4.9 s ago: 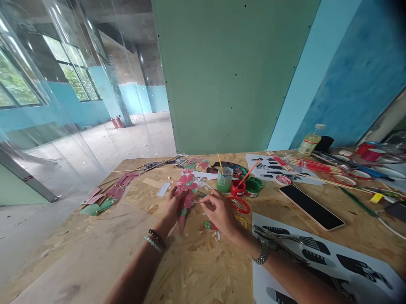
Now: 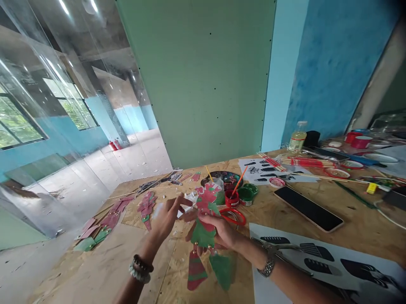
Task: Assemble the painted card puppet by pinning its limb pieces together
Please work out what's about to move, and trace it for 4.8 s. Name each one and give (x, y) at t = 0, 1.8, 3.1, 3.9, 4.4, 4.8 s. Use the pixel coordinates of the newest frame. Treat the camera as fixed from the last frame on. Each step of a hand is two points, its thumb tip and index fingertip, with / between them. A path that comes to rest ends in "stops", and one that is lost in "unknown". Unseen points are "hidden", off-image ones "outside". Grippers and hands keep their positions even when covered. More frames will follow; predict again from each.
painted card puppet body with two legs: (206, 230) (184, 229) (184, 236) (186, 236) stops
left hand: (185, 194)/(192, 207) (177, 201)/(176, 203) unknown
right hand: (197, 214)/(184, 219) (191, 231)/(191, 236) (189, 230)/(190, 235) (189, 231)/(190, 240) stops

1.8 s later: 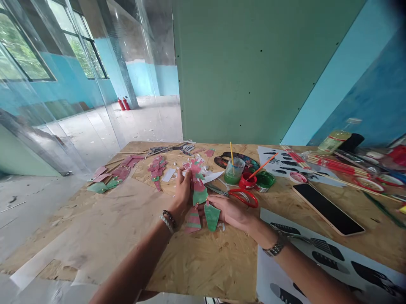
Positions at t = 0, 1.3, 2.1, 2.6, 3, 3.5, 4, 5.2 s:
painted card puppet body with two legs: (200, 196) (199, 201) (199, 202) (199, 202) (200, 202) (200, 199) (208, 190) (195, 149)
right hand: (205, 198)/(203, 203) (204, 197)/(202, 202) (204, 199)/(202, 206) (204, 198)/(202, 206) (203, 198)/(204, 206) (202, 200)/(205, 204) (210, 187)/(212, 195) (193, 155)/(189, 154)

